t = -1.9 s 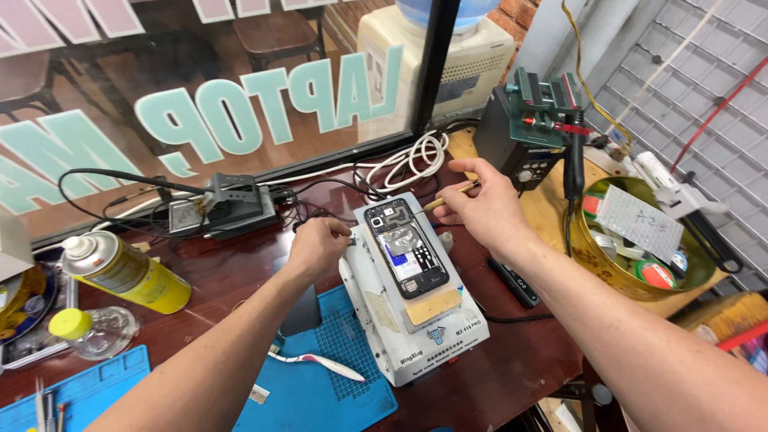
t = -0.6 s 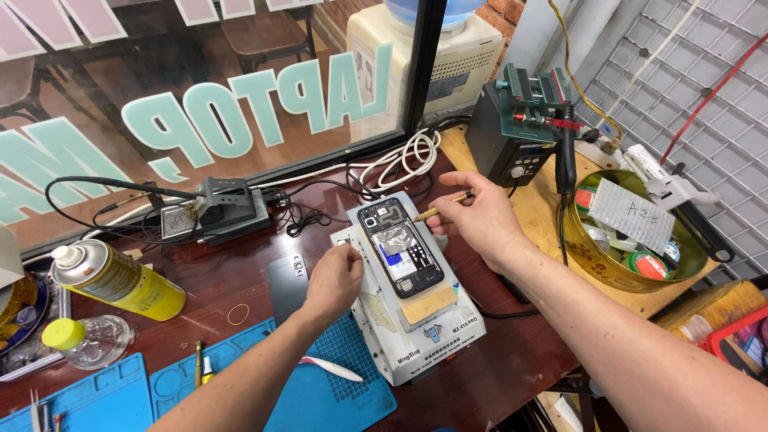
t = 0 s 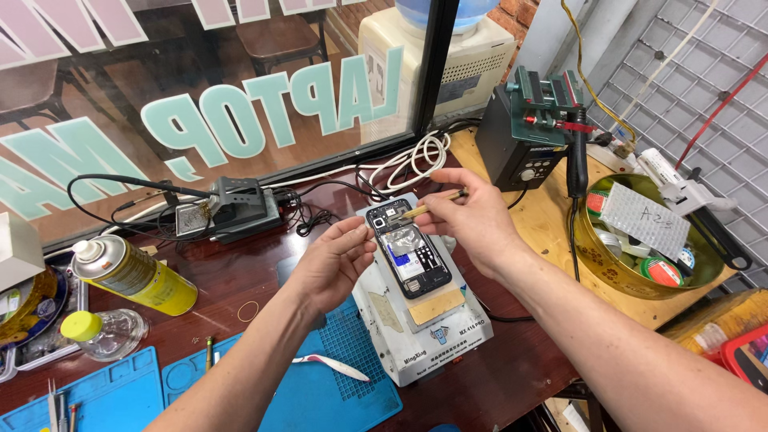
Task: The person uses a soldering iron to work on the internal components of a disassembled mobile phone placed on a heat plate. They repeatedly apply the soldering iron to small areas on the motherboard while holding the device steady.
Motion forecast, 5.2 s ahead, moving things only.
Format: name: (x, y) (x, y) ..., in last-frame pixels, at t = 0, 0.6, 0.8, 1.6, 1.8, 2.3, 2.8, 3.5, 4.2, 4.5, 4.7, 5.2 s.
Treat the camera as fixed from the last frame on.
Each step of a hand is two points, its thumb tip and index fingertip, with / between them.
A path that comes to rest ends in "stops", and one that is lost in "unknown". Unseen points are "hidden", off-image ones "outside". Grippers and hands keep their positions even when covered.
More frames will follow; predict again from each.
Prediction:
gold precision screwdriver: (426, 208) (417, 213) (419, 217) (397, 178) (389, 180) (385, 181) (377, 183) (381, 189) (383, 192) (380, 187) (406, 175) (445, 217)
left hand: (360, 227)/(364, 220) (365, 229)/(371, 222) (369, 234)/(373, 227) (352, 216)/(379, 180) (351, 219)/(384, 172) (351, 222)/(380, 177) (371, 236)/(357, 197) (391, 259)/(364, 216) (390, 259)/(363, 216) (391, 260)/(363, 215) (380, 247)/(348, 205) (360, 257)/(361, 247)
right hand: (429, 200)/(430, 178) (418, 203)/(419, 183) (419, 207)/(418, 188) (399, 177)/(392, 154) (387, 176)/(382, 157) (383, 175)/(376, 156) (374, 182)/(367, 163) (381, 186)/(382, 182) (385, 184)/(380, 182) (379, 185)/(370, 172) (406, 171)/(404, 157) (447, 211)/(446, 201)

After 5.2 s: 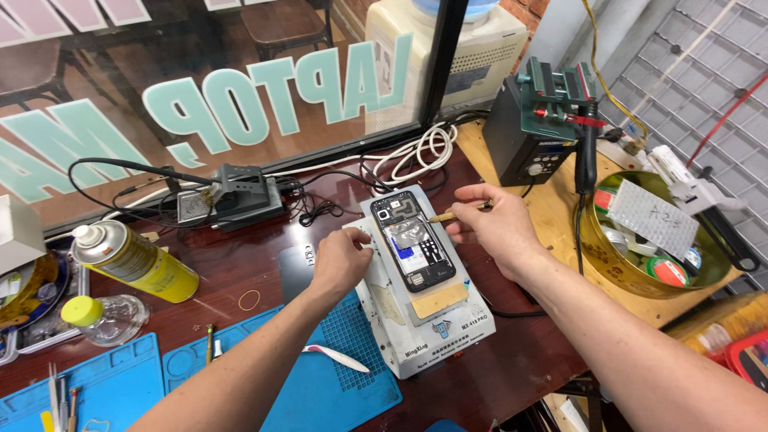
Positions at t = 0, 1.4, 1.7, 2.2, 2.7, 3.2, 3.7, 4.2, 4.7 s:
gold precision screwdriver: (454, 214) (449, 221) (451, 224) (453, 224) (431, 216) (437, 226) (437, 231) (434, 233) (437, 173)
left hand: (365, 251)/(366, 241) (377, 253)/(373, 245) (374, 252)/(375, 249) (367, 247)/(369, 250) (379, 227)/(378, 219) (384, 237)/(383, 230) (388, 245)/(388, 240) (392, 258)/(392, 254) (399, 204)/(413, 170)
right hand: (456, 208)/(455, 197) (451, 212)/(451, 204) (454, 214)/(454, 207) (456, 213)/(457, 206) (438, 211)/(435, 193) (442, 222)/(438, 203) (440, 224)/(436, 207) (430, 229)/(422, 209) (441, 171)/(435, 152)

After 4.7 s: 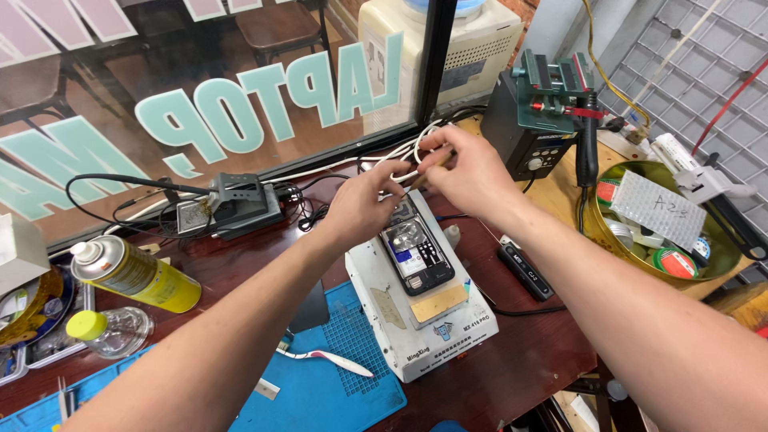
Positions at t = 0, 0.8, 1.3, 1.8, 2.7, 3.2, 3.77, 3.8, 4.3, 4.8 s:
gold precision screwdriver: (427, 170) (417, 179) (422, 170) (413, 176) (410, 177) (430, 201) (451, 225) (450, 225) (474, 275) (478, 257)
left hand: (391, 203)/(404, 169) (387, 215)/(416, 170) (421, 267)/(406, 234) (411, 281)/(391, 247) (403, 277)/(390, 248) (378, 242)/(380, 244) (393, 241)/(388, 251) (393, 240)/(388, 250) (392, 244)/(392, 248) (398, 241)/(387, 244)
right hand: (431, 168)/(425, 149) (420, 172)/(409, 158) (421, 174)/(416, 160) (401, 179)/(408, 163) (413, 177)/(403, 164) (451, 199)/(433, 184) (429, 238)/(431, 235) (430, 238)/(431, 235) (417, 234)/(427, 241) (420, 230)/(428, 231)

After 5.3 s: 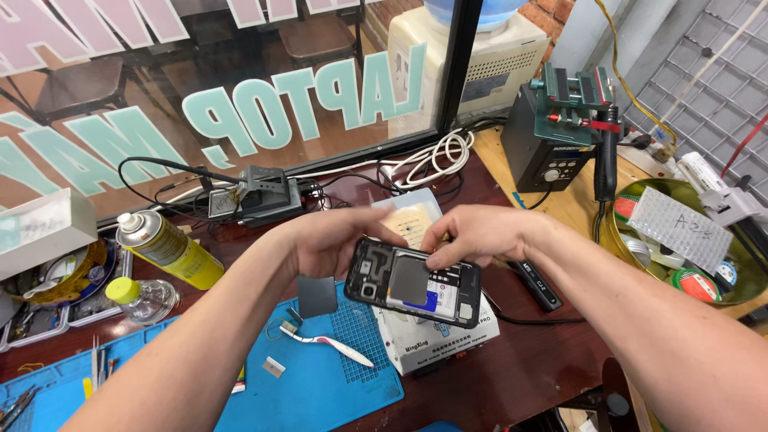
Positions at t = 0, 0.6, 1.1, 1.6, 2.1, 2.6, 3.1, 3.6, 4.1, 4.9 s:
black phone with back cover removed: (413, 282) (427, 240) (451, 241) (462, 239) (438, 230) stops
gold precision screwdriver: (489, 251) (499, 247) (484, 229) (469, 211) (455, 194) (428, 184) (438, 178) (432, 167) (438, 169) (438, 162)
left hand: (391, 208)/(405, 243) (385, 233)/(405, 231) (411, 252)/(409, 244) (408, 257)/(399, 251) (362, 252)/(361, 245) (358, 236)/(363, 233) (365, 212)/(362, 210) (380, 187)/(384, 183) (386, 188)/(390, 182) (395, 178)/(395, 173)
right hand: (431, 267)/(427, 265) (455, 190)/(452, 212) (430, 204)/(432, 206) (431, 206)/(435, 204) (457, 149)/(445, 161) (448, 150)/(433, 162) (443, 161)/(444, 161) (440, 146)/(435, 135) (446, 147)/(440, 138) (439, 147)/(437, 137)

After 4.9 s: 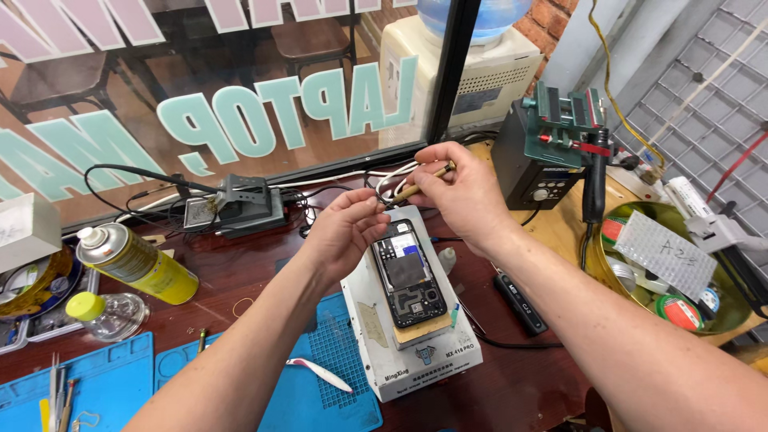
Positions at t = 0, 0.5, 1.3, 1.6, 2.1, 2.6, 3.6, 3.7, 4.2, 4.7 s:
gold precision screwdriver: (415, 188) (413, 193) (411, 200) (414, 200) (411, 200) (413, 202) (416, 206) stops
left hand: (371, 201)/(373, 194) (368, 208)/(371, 204) (373, 214)/(374, 211) (376, 214)/(378, 211) (387, 227)/(386, 200) (386, 228)/(383, 197) (388, 231)/(386, 196) (388, 232)/(388, 198) (372, 239)/(385, 221) (367, 242)/(386, 233)
right hand: (416, 173)/(415, 162) (411, 180)/(411, 167) (409, 188)/(407, 176) (413, 190)/(408, 178) (407, 191)/(402, 181) (411, 191)/(409, 181) (413, 194)/(409, 182) (410, 195)/(406, 181) (412, 196)/(406, 184) (411, 200)/(406, 188)

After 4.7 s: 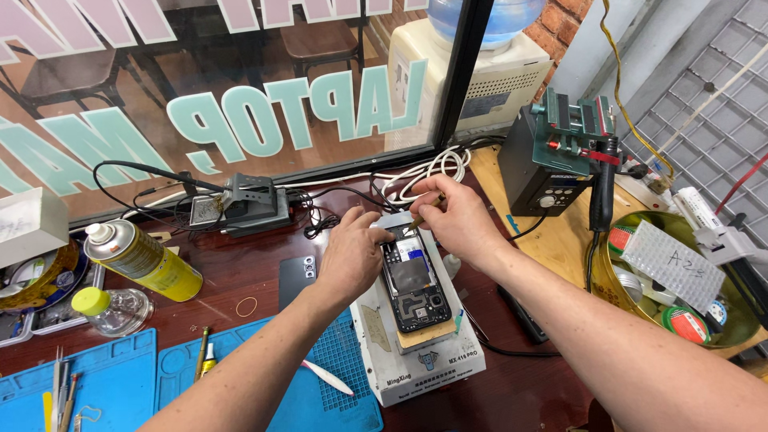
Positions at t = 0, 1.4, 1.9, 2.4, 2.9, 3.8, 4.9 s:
gold precision screwdriver: (425, 214) (408, 210) (399, 210) (410, 210) (411, 207) (421, 208) (426, 214)
left hand: (373, 246)/(392, 237) (375, 243)/(394, 237) (372, 246)/(392, 239) (372, 250)/(392, 238) (330, 238)/(331, 225) (370, 268)/(368, 270) (369, 273)/(368, 269)
right hand: (418, 205)/(414, 193) (402, 210)/(408, 199) (397, 204)/(389, 192) (410, 210)/(407, 196) (404, 213)/(397, 193) (416, 210)/(413, 193) (417, 216)/(416, 197)

